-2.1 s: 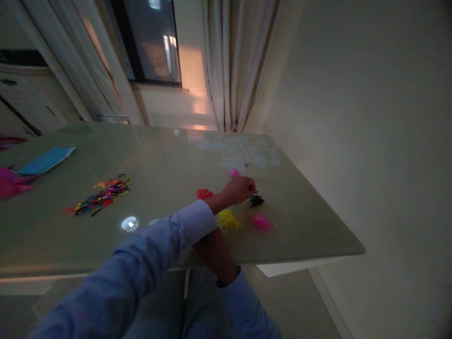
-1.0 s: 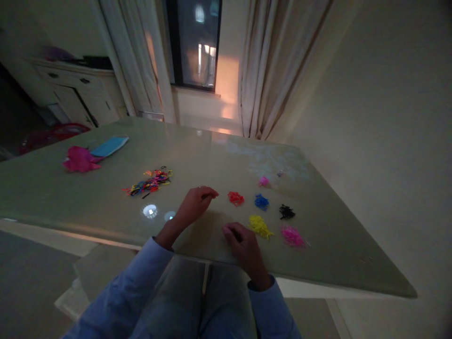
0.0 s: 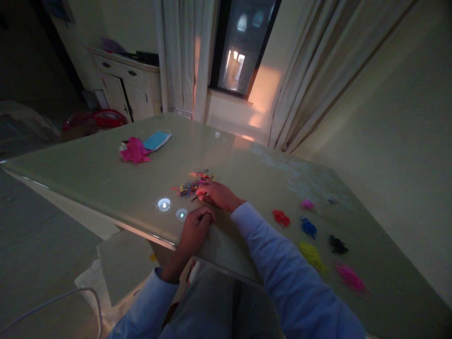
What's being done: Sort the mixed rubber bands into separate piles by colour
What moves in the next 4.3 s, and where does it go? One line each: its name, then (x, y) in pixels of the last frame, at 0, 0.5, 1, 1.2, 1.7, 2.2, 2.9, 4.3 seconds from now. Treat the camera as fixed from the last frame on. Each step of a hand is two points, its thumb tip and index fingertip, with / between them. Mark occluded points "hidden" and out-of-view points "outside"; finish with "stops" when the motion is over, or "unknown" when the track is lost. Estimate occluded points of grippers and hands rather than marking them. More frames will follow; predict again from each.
black rubber band: (194, 198) (194, 198) (249, 214) (273, 222) (305, 239) (363, 254) hidden hidden
left hand: (209, 215)/(213, 223) (210, 216)/(212, 223) (210, 215)/(212, 223) (209, 215)/(211, 221) (210, 215)/(210, 220) (207, 215)/(207, 217) (207, 215)/(207, 217) (179, 195)/(181, 193)
right hand: (201, 197)/(198, 198) (199, 195)/(198, 200) (251, 215)/(249, 220) (276, 226)/(273, 231) (310, 240)/(302, 248) (368, 253)/(361, 257) (356, 248)/(348, 250) (254, 243)/(248, 247)

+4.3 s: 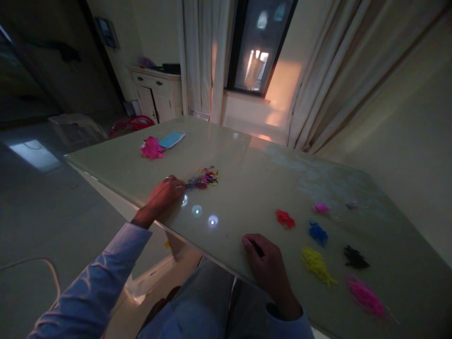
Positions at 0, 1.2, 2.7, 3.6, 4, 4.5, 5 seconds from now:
yellow rubber band: hidden hidden hidden hidden hidden (219, 186) (253, 209)
left hand: (183, 187)/(186, 187) (240, 198)/(238, 202) (276, 209)/(282, 211) (216, 209)/(218, 216) stops
right hand: (246, 239)/(242, 242) (246, 240)/(241, 244) (244, 243)/(238, 241) (226, 197)/(224, 194) (217, 186)/(214, 187) (220, 186)/(218, 189) (251, 210)/(252, 217)

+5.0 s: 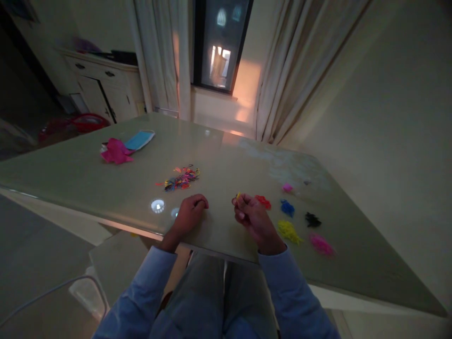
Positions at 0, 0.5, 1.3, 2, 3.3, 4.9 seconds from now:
yellow rubber band: (237, 197) (256, 210) (299, 237) hidden hidden hidden
left hand: (203, 203)/(206, 209) (204, 203)/(205, 208) (203, 204)/(204, 208) (203, 203)/(204, 208) (172, 186)/(173, 183) (183, 178)/(182, 183)
right hand: (236, 198)/(237, 204) (257, 210)/(256, 217) (305, 237)/(300, 240) (262, 240)/(257, 238) (245, 224)/(240, 226) (244, 224)/(240, 226)

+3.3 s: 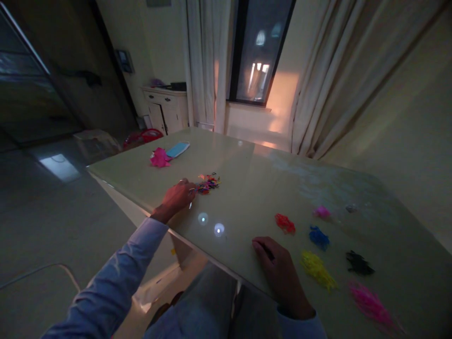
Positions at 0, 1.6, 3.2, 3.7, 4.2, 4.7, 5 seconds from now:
left hand: (194, 191)/(196, 189) (200, 185)/(200, 190) (359, 252)/(356, 256) (326, 228)/(338, 231) (234, 214)/(240, 213) (234, 222)/(241, 223) (235, 223)/(240, 226)

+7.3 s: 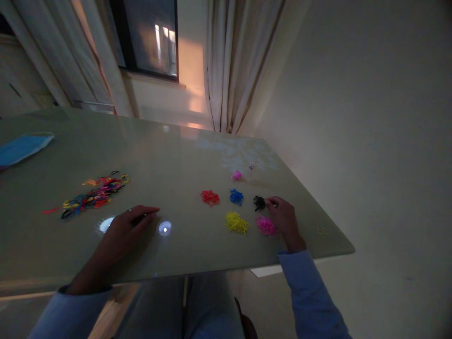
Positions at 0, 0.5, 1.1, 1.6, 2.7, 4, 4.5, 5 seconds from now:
black rubber band: hidden hidden hidden hidden (118, 165) (261, 197) hidden hidden
left hand: (154, 214)/(158, 212) (154, 214)/(159, 212) (151, 212)/(159, 210) (112, 198)/(122, 191) (120, 168)/(124, 171) (260, 195)/(260, 198) (258, 192)/(260, 196) (212, 202)/(217, 202)
right hand: (267, 201)/(264, 203) (254, 206)/(251, 207) (165, 230)/(162, 235) (166, 232)/(165, 238) (166, 234)/(164, 240) (192, 233)/(178, 231) (182, 238)/(168, 235) unknown

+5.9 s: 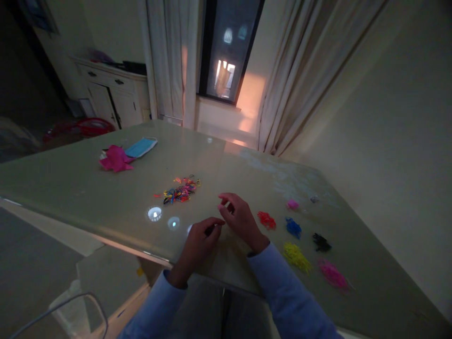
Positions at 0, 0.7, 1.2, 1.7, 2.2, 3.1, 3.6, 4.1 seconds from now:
yellow rubber band: hidden (199, 182) (200, 182) (206, 188) (282, 210) (311, 268) hidden hidden
left hand: (220, 226)/(226, 226) (218, 225)/(224, 224) (218, 225)/(225, 223) (217, 224)/(223, 222) (220, 223)/(220, 221) stops
right hand: (221, 207)/(217, 197) (202, 181)/(199, 182) (203, 181)/(201, 184) (210, 188)/(208, 189) (282, 216)/(278, 220) (318, 267)/(312, 268) (313, 264)/(307, 264) (310, 272)/(305, 271)

